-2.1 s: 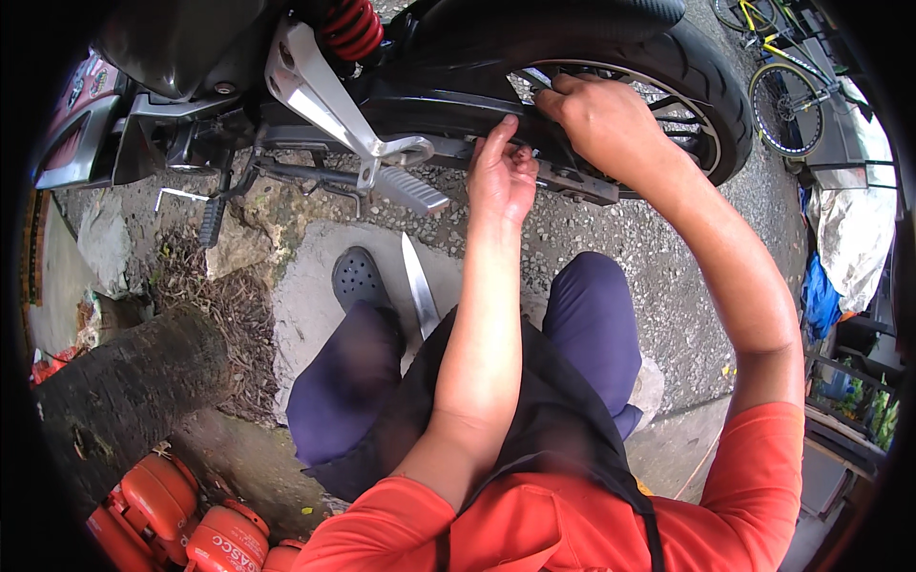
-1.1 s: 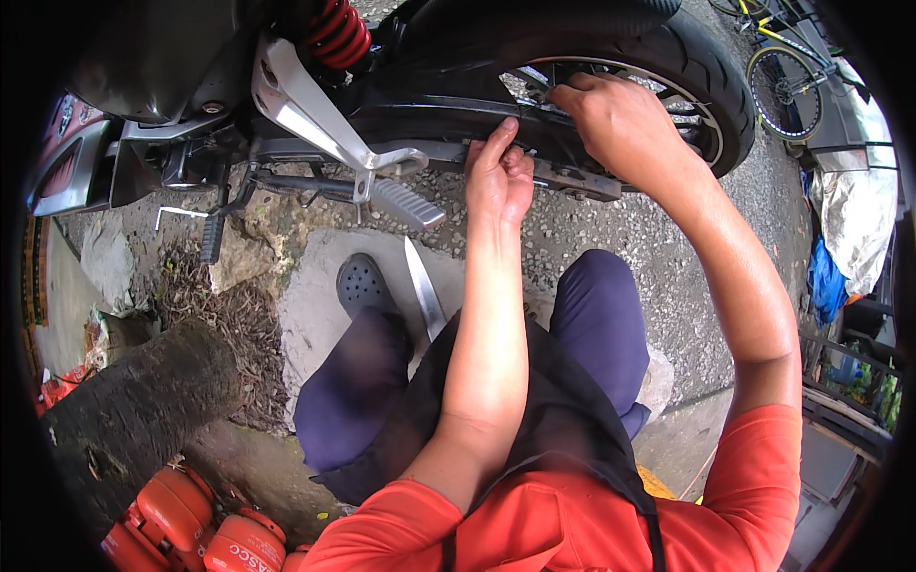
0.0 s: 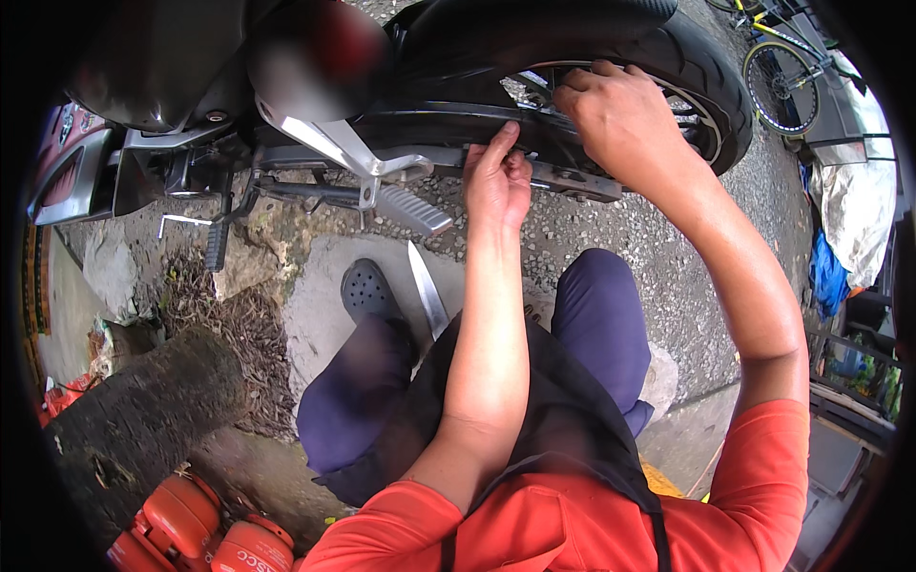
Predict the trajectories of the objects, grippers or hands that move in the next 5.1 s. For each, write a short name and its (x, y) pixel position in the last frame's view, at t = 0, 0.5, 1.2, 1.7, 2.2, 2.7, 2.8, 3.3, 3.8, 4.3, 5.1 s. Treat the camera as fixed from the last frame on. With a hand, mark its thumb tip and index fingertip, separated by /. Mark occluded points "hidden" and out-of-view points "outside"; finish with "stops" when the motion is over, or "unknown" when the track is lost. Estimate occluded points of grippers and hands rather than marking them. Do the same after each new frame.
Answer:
left hand: (512, 126)/(499, 130) (495, 130)/(494, 142) (509, 154)/(509, 144) (366, 324)/(341, 292) (295, 334)/(287, 322) (418, 324)/(411, 309) (442, 328)/(437, 314) (470, 374)/(458, 365) (430, 331)/(420, 324) (428, 331)/(419, 325) (470, 361)/(461, 348)
right hand: (583, 114)/(579, 105) (625, 126)/(609, 110) (612, 155)/(607, 128) (522, 264)/(500, 200) (583, 282)/(584, 269) (584, 329)/(587, 323) (591, 340)/(595, 334) (578, 406)/(585, 400) (537, 409)/(540, 403) (535, 412)/(538, 410) (585, 396)/(592, 388)

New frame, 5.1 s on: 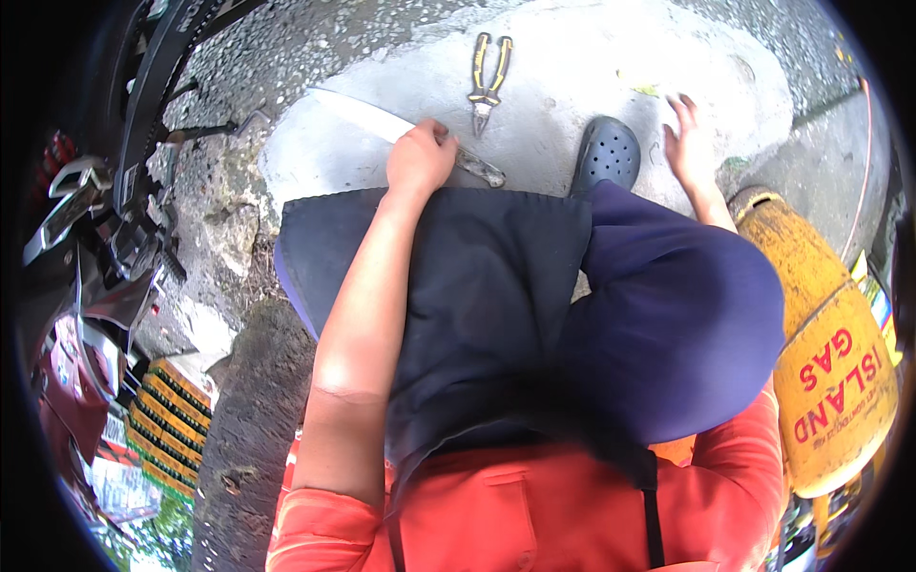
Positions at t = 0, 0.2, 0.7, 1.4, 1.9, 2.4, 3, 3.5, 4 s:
pliers with yellow and grey handles: (485, 87) (485, 87) (515, 77) (576, 8) (364, 67) (371, 166) (376, 140) (351, 172) (341, 159)
short thin metal wire: hidden hidden (311, 193) (291, 170) (226, 90) (228, 118) (258, 129) (255, 155) (243, 149)
left hand: (455, 147)/(440, 140) (429, 216)/(417, 201) (326, 209)/(325, 216) (262, 135)/(263, 131) (214, 123)/(233, 80) (245, 147)/(262, 125) (266, 154)/(279, 134) (258, 176)/(267, 157) (250, 170)/(258, 152)
right hand: (663, 121)/(666, 106) (550, 91)/(513, 73) (548, 84)/(531, 58) (607, 55)/(628, 53) (472, 152)/(585, 143) (474, 231)/(548, 208) (475, 210)/(488, 119) (434, 214)/(417, 137) (419, 209)/(427, 145)

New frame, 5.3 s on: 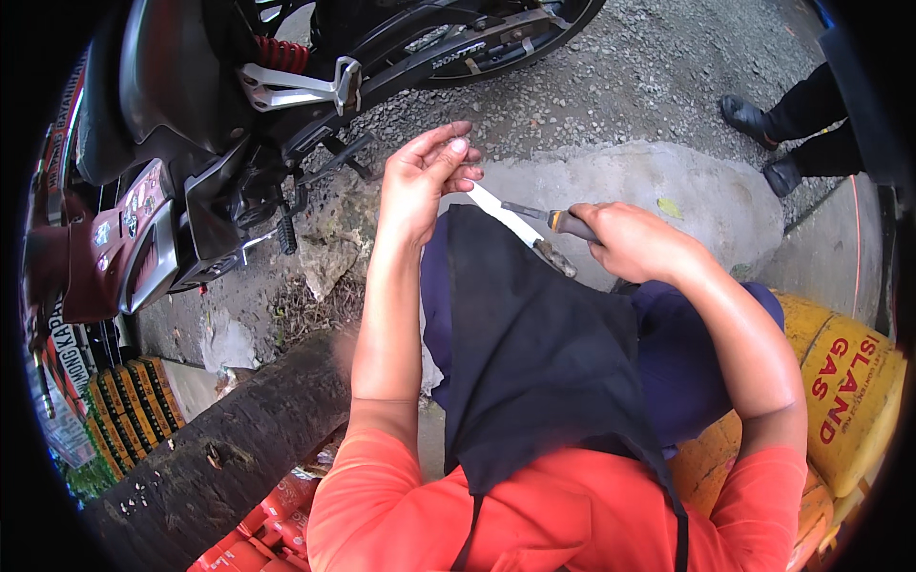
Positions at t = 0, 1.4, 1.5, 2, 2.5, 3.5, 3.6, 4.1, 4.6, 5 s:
pliers with yellow and grey handles: (558, 220) (568, 194) (562, 186) (561, 180) (559, 177) (564, 162) (562, 161) (556, 169) (564, 173) (564, 186)
short thin metal wire: (469, 140) (496, 170) (490, 163) (488, 161) (485, 151) (494, 136) (491, 134) (473, 130) (483, 124) (477, 132)
left hand: (466, 147)/(467, 132) (495, 179)/(490, 163) (489, 172)/(485, 157) (482, 170)/(486, 162) (483, 158)/(483, 151) (490, 139)/(496, 140) (487, 138)/(494, 140) (466, 145)/(454, 121) (478, 136)/(473, 125) (479, 130)/(471, 106)
right hand: (600, 242)/(579, 217) (606, 223)/(582, 177) (602, 218)/(578, 174) (593, 212)/(577, 173) (589, 211)/(574, 166) (583, 195)/(572, 144) (584, 193)/(573, 140) (577, 214)/(561, 192) (590, 222)/(569, 195) (600, 244)/(568, 214)

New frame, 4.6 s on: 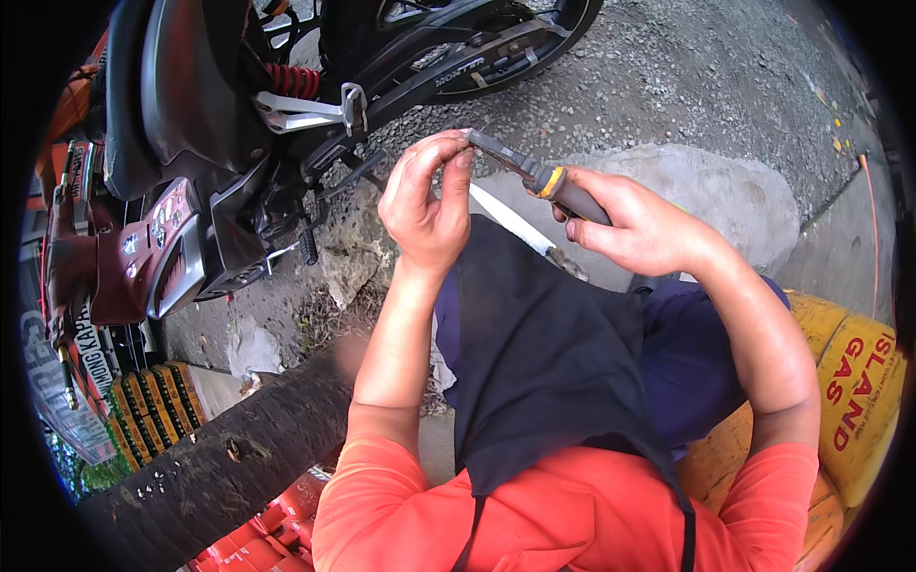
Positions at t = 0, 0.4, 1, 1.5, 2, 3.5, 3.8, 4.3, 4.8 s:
pliers with yellow and grey handles: (550, 182) (547, 195) (543, 208) (562, 185) (563, 171) (549, 162) (549, 185) (554, 178) (555, 178)
short thin metal wire: (468, 142) (458, 151) (461, 148) (469, 168) (471, 131) (475, 98) (471, 130) (477, 119) (486, 139)
left hand: (465, 153)/(458, 143) (458, 149)/(451, 127) (453, 163)/(450, 135) (468, 142)/(479, 137) (458, 145)/(454, 122) (464, 109)/(483, 86) (449, 150)/(482, 115) (476, 133)/(486, 107) (485, 144)/(490, 118)
right hand: (575, 227)/(557, 202) (583, 248)/(555, 221) (583, 253)/(553, 216) (596, 210)/(581, 168) (602, 211)/(581, 168) (577, 213)/(560, 176) (588, 227)/(556, 180) (586, 221)/(567, 177) (588, 215)/(573, 172)

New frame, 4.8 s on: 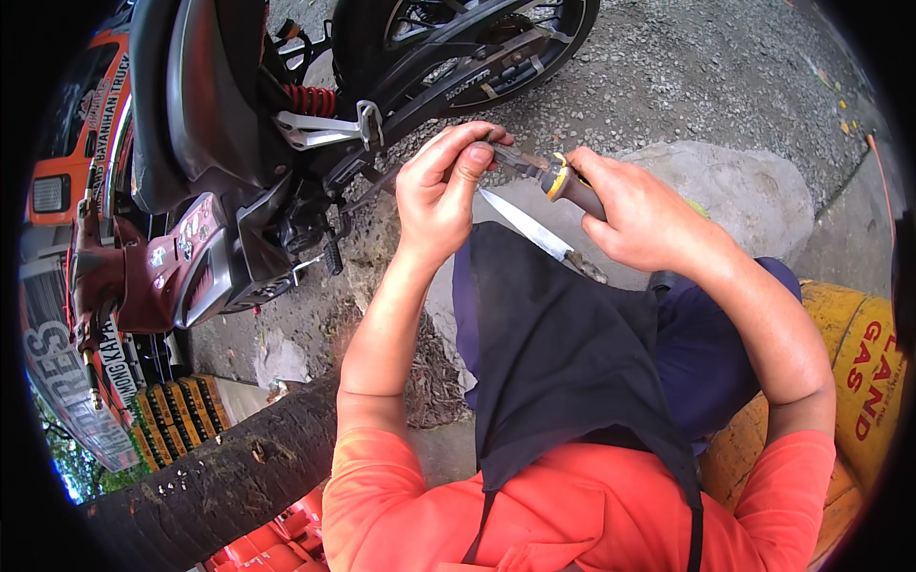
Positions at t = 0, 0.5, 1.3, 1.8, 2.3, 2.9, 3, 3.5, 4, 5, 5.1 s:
pliers with yellow and grey handles: (560, 177) (571, 178) (575, 174) (575, 156) (569, 163) (585, 177) (595, 179) (588, 178) (617, 193) (618, 190) (622, 180)
short thin metal wire: (491, 144) (497, 150) (472, 136) (461, 153) (471, 147) (490, 164) (497, 168) (497, 174) (524, 171) (547, 175) (551, 160)
left hand: (490, 149)/(494, 125) (490, 157)/(489, 135) (455, 147)/(468, 134) (449, 156)/(451, 141) (447, 160)/(461, 139) (473, 170)/(491, 153) (483, 171)/(497, 167) (478, 171)/(482, 179) (511, 191)/(507, 162) (533, 178)/(538, 161) (541, 158)/(547, 143)
right hand: (593, 211)/(577, 171) (610, 210)/(566, 145) (603, 213)/(574, 151) (584, 203)/(617, 189) (581, 203)/(612, 181) (596, 200)/(592, 150) (605, 205)/(591, 159) (597, 190)/(601, 165) (617, 229)/(613, 201) (639, 222)/(623, 187) (640, 209)/(630, 173)

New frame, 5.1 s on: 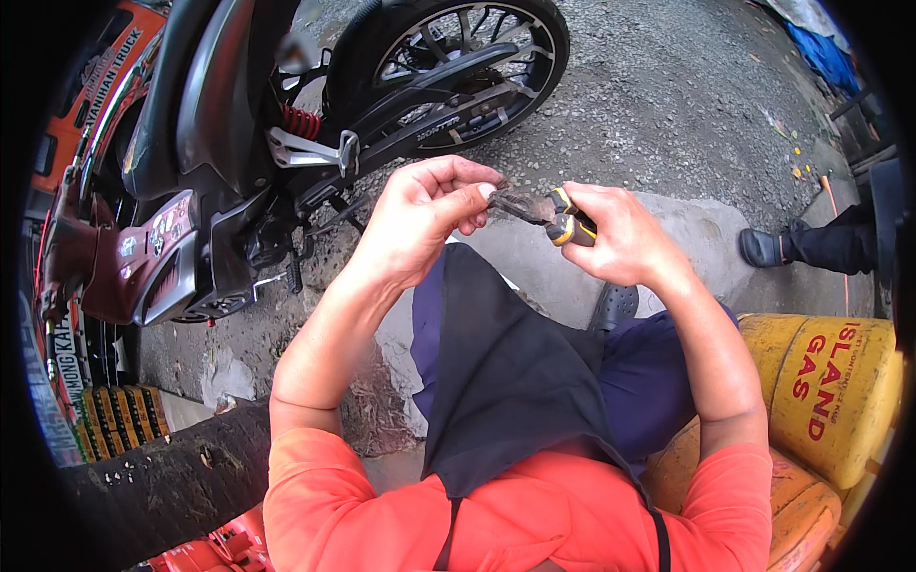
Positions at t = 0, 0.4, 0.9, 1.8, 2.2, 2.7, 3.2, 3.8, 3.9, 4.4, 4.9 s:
pliers with yellow and grey handles: (560, 216) (573, 194) (557, 174) (518, 224) (519, 214) (517, 207) (524, 198) (517, 209) (514, 209) (506, 215) (504, 209)
short thin metal wire: (499, 194) (529, 179) (492, 169) (457, 187) (463, 180) (463, 190) (466, 195) (462, 204) (453, 205) (447, 219) (446, 214)
left hand: (491, 192)/(498, 181) (504, 169)/(518, 164) (471, 168)/(485, 172) (435, 185)/(459, 191) (446, 183)/(462, 186) (447, 199)/(465, 196) (449, 209)/(471, 195) (443, 217)/(460, 212) (440, 219)/(455, 211) (430, 228)/(455, 219) (431, 223)/(448, 222)
right hand: (574, 241)/(567, 211) (581, 205)/(585, 171) (561, 187)/(555, 131) (513, 257)/(507, 229) (510, 235)/(509, 212) (519, 228)/(515, 203) (531, 215)/(529, 188) (518, 230)/(515, 203) (516, 226)/(513, 201) (516, 231)/(507, 204) (515, 221)/(506, 198)

